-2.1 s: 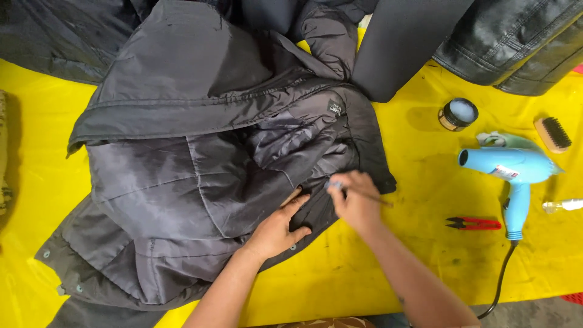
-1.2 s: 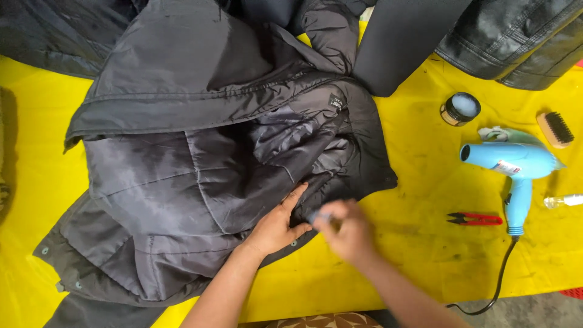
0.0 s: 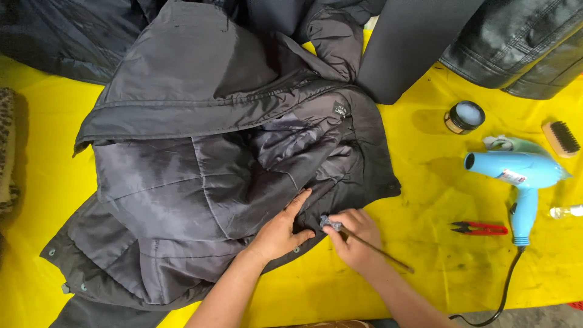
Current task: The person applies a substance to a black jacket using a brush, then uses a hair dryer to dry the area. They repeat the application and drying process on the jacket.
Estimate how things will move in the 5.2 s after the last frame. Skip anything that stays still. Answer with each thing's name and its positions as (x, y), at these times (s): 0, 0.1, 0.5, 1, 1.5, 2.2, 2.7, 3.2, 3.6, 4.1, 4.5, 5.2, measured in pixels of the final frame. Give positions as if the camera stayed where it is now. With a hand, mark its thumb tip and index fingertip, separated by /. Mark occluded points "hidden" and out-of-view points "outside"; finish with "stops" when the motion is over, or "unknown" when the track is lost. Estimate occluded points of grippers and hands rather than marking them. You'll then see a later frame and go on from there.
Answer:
thin stick brush with grey cloth tip: (364, 243) (366, 224) (351, 220) (410, 183) (405, 171) (427, 212) stops
small clear spray bottle with white top: (568, 211) (568, 211) (568, 211) (568, 211) (568, 211) (568, 211) (457, 201) (380, 206) (386, 199) (385, 200) (400, 199) (392, 183)
left hand: (312, 233)/(309, 189) (311, 233)/(309, 194) (311, 233)/(308, 193) (311, 233)/(310, 195) (313, 230)/(308, 220) (315, 231)/(314, 215) stops
right hand: (326, 227)/(331, 223) (326, 220)/(333, 214) (322, 217)/(326, 210) (358, 177)/(363, 174) (370, 183)/(379, 168) (570, 202)/outside (451, 206)/(473, 175) (370, 207)/(364, 191) (383, 202)/(376, 178) (385, 208)/(382, 180) (390, 202)/(394, 176) (384, 183)/(382, 167)

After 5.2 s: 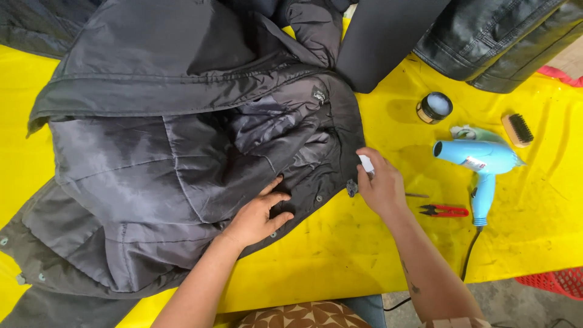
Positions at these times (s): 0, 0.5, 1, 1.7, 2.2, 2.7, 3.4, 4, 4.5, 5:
small clear spray bottle with white top: (368, 168) (364, 162) (357, 173) (323, 215) (360, 197) (372, 192) (386, 183) (342, 210) (538, 175) (522, 197)
left hand: (289, 216)/(288, 199) (288, 216)/(288, 199) (288, 217)/(287, 200) (276, 200)/(279, 174) (274, 202)/(277, 180) (274, 203)/(277, 181) (275, 203)/(276, 180) (276, 201)/(278, 180) (278, 201)/(280, 174) (283, 205)/(287, 178)
right hand: (361, 167)/(358, 152) (357, 162)/(356, 146) (347, 173)/(348, 153) (310, 212)/(306, 199) (350, 194)/(350, 181) (363, 189)/(363, 176) (379, 179)/(382, 166) (330, 207)/(329, 193) (527, 170)/(530, 177) (512, 191)/(520, 197)

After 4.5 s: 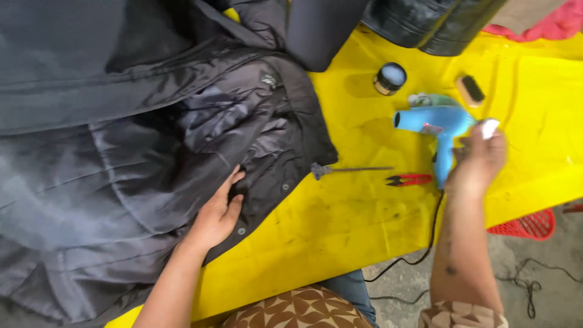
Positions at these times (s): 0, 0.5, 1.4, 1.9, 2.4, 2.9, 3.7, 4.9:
thin stick brush with grey cloth tip: (352, 169) (352, 169) (352, 169) (340, 148) (296, 165) (291, 177) (274, 132) (288, 123)
small clear spray bottle with white top: (486, 132) (478, 155) (468, 151) stops
left hand: (240, 196)/(238, 168) (245, 199)/(245, 170) (246, 204)/(248, 181) (251, 214)/(247, 185) stops
right hand: (476, 128)/(480, 135) (469, 151)/(477, 155) (388, 163)/(390, 159) (312, 179)/(314, 173) (263, 195)/(260, 186) (254, 203)/(253, 202) (266, 169)/(258, 142) (271, 158)/(278, 147)

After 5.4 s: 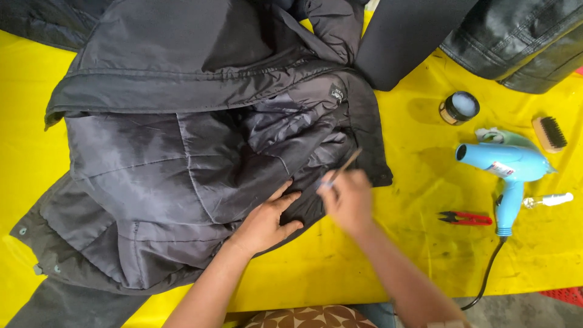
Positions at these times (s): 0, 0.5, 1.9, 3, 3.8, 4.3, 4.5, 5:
thin stick brush with grey cloth tip: (342, 168) (328, 180) (340, 195) (362, 203) (363, 184) (356, 182) (359, 162) (359, 156)
right hand: (321, 189)/(328, 182) (308, 200)/(314, 192) (307, 208)/(312, 202) (325, 210)/(326, 204) (335, 195)/(338, 191) (326, 189)/(329, 186) (336, 172)/(341, 167) (326, 173)/(334, 169)

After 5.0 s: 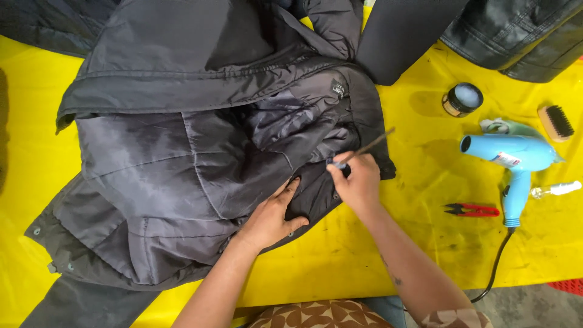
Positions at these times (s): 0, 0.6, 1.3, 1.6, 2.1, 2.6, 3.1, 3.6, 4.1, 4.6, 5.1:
thin stick brush with grey cloth tip: (362, 149) (367, 158) (361, 166) (349, 166) (358, 162) (362, 170) (361, 186) (380, 201) (388, 205) (350, 192) (385, 168)
left hand: (303, 222)/(297, 179) (303, 222)/(295, 176) (303, 221)/(302, 192) (305, 221)/(299, 179) (304, 224)/(297, 176) (304, 225)/(297, 176) (304, 223)/(298, 176) (304, 225)/(299, 177) (304, 222)/(299, 177) (304, 221)/(303, 180) (310, 219)/(306, 185)
right hand: (329, 167)/(337, 163) (337, 167)/(344, 162) (314, 184)/(322, 181) (315, 184)/(323, 176) (327, 173)/(333, 168) (327, 181)/(334, 177) (324, 195)/(331, 191) (334, 200)/(341, 192) (345, 195)/(351, 189) (329, 196)/(333, 190) (340, 175)/(346, 169)

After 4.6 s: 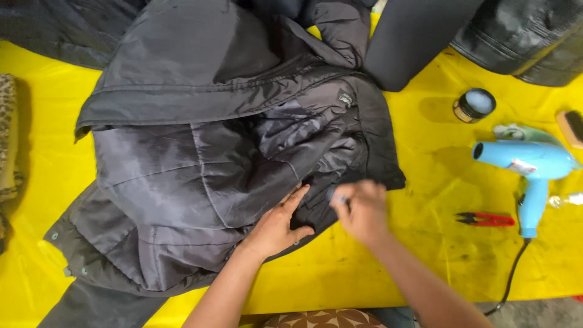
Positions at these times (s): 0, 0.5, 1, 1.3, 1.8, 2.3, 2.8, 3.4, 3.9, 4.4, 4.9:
thin stick brush with grey cloth tip: (355, 200) (391, 175) (434, 161) (404, 161) (388, 113) (362, 147) (385, 184) (380, 181) (369, 167) (378, 134) (378, 139)
left hand: (309, 228)/(307, 187) (315, 227)/(311, 192) (368, 169)/(371, 149) (356, 192)/(347, 151) (353, 193)/(340, 152) (350, 193)/(338, 151) (350, 195)/(338, 150) (354, 198)/(340, 156) (352, 200)/(340, 158) (350, 194)/(337, 149) (346, 196)/(335, 154)
right hand: (334, 203)/(338, 197) (345, 182)/(351, 176) (381, 164)/(388, 157) (361, 173)/(372, 162) (357, 130)/(365, 123) (346, 151)/(355, 145) (348, 187)/(357, 182) (350, 182)/(358, 179) (352, 170)/(363, 164) (349, 143)/(357, 139) (348, 151)/(358, 144)

